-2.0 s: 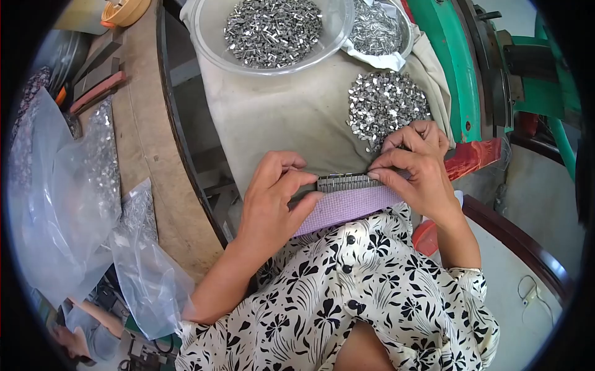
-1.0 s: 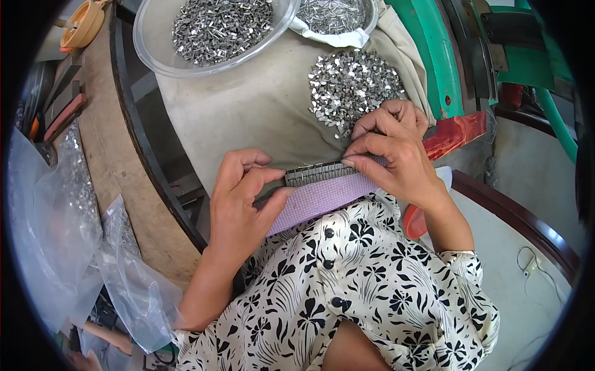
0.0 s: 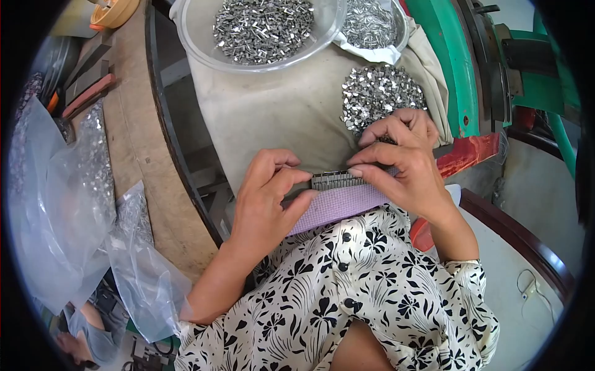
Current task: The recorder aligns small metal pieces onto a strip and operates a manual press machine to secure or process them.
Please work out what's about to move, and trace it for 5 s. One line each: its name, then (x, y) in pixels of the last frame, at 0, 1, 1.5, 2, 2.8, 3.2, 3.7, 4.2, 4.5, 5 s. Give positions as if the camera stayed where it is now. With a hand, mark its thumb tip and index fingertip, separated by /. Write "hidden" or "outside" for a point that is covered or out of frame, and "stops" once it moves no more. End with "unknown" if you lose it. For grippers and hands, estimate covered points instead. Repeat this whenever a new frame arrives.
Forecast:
right hand: (357, 177)/(359, 165) (362, 171)/(363, 163) (352, 180)/(353, 166) (334, 181)/(339, 168) (343, 177)/(344, 165) (347, 176)/(351, 165) (380, 173)/(381, 164) (375, 177)/(380, 168) (377, 188)/(380, 180) (391, 186)/(393, 177)

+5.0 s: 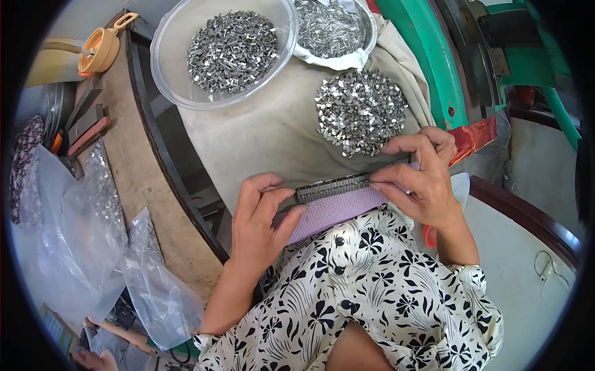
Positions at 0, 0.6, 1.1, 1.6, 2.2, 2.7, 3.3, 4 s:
slotted metal jig strip with small pieces: (325, 189) (317, 192) (310, 192) (322, 200) (320, 200) (325, 191) (324, 193) (323, 205)
left hand: (298, 212)/(287, 194) (300, 207)/(290, 192) (300, 207)/(290, 192) (301, 218)/(296, 205) (294, 218)/(291, 206) (294, 211)/(291, 196) (295, 214)/(291, 199) (302, 225)/(297, 213)
right hand: (382, 188)/(381, 180) (341, 204)/(333, 195) (331, 203)/(325, 194) (350, 183)/(349, 174) (334, 172)/(334, 165) (385, 163)/(385, 163) (363, 180)/(363, 171) (335, 178)/(339, 170)

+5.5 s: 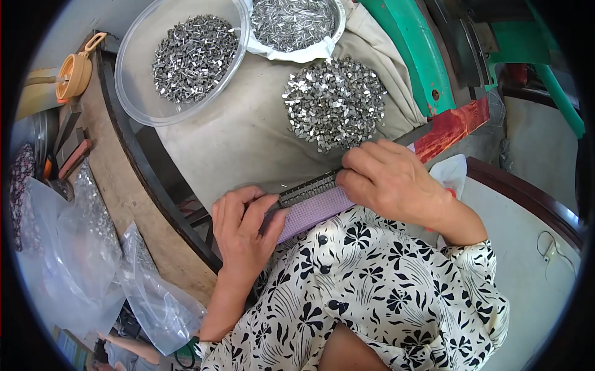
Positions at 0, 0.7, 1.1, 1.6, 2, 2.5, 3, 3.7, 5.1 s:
slotted metal jig strip with small pieces: (305, 192) (313, 188) (305, 189) (305, 181) (305, 184) (313, 182) (319, 200) (314, 183) (326, 195)
flat dark metal cover bar: (411, 137) (418, 141) (367, 173) (315, 189) (314, 192) (322, 188) (323, 194) (319, 189) (332, 200)
left hand: (280, 212)/(272, 199) (284, 213)/(276, 197) (270, 203)/(262, 201) (286, 197)/(276, 199) (288, 203)/(277, 204) (287, 206)/(276, 206) (290, 218)/(281, 204) (289, 211)/(277, 199) (293, 222)/(299, 201)
right hand: (353, 189)/(346, 178) (418, 150)/(421, 133) (385, 179)/(386, 160) (339, 192)/(326, 177) (345, 195)/(334, 176) (355, 186)/(353, 163) (356, 193)/(357, 179) (355, 184)/(353, 163) (359, 195)/(358, 178)

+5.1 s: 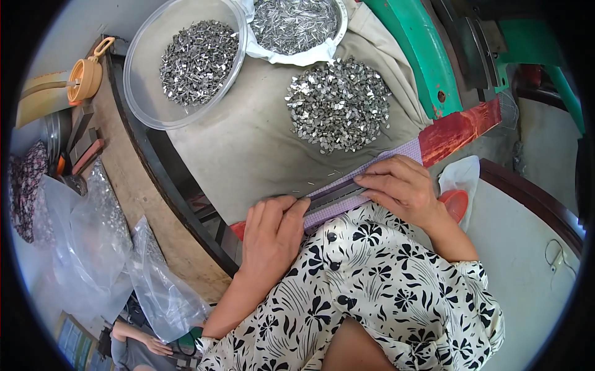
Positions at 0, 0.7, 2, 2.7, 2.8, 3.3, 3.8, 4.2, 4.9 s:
right hand: (364, 196)/(362, 179) (364, 197)/(361, 182) (361, 194)/(356, 180) (364, 185)/(363, 178) (361, 191)/(359, 184) (359, 201)/(355, 195) (370, 212)/(356, 196) (366, 206)/(355, 193) (364, 195)/(362, 178)

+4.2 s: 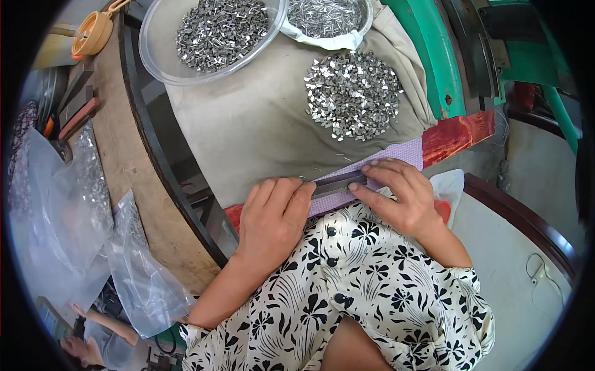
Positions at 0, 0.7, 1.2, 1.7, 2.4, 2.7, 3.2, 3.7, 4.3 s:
slotted metal jig strip with small pieces: (334, 182) (330, 189) (465, 117) (485, 99) (482, 104) (473, 77) (477, 74) (477, 73) (464, 71)
flat dark metal cover bar: (336, 188) (331, 184) (468, 112) (488, 97) (483, 107) (475, 77) (480, 75) (480, 74) (467, 71)
left hand: (305, 201)/(309, 185) (293, 206)/(297, 186) (440, 101)/(450, 82) (470, 71)/(479, 62) (467, 95)/(470, 89) (458, 83)/(481, 72) (458, 89)/(481, 75) (450, 88)/(478, 67) (449, 95)/(452, 28)
right hand: (367, 201)/(359, 186) (366, 190)/(367, 172) (478, 143)/(487, 128) (486, 123)/(494, 118) (476, 131)/(486, 128) (473, 106)/(475, 99) (476, 66)/(470, 62) (496, 80)/(493, 72) unknown

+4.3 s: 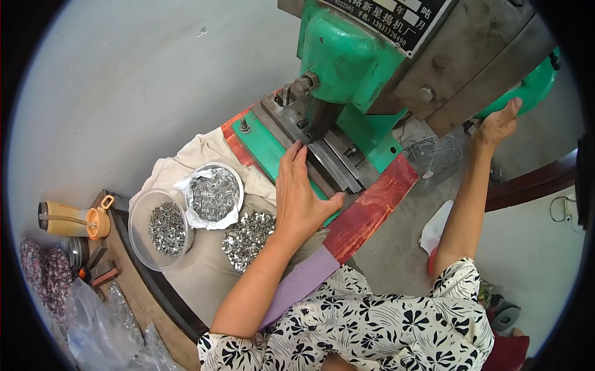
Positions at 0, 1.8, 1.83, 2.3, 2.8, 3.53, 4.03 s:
slotted metal jig strip with small pieces: (333, 168) (315, 149) (314, 150) (314, 147) (319, 154) (327, 165) (324, 161)
flat dark metal cover bar: (336, 166) (317, 147) (317, 148) (316, 145) (322, 152) (331, 163) (327, 159)
green press handwheel: (511, 74) (527, 86) (528, 86) (518, 102) (523, 102) (518, 97) (527, 90)
left hand: (335, 194)/(302, 144) (322, 160)/(290, 117) stops
right hand: (519, 98)/(500, 92) (542, 84)/(528, 73) (541, 87)/(529, 76) (546, 72)/(534, 71) unknown

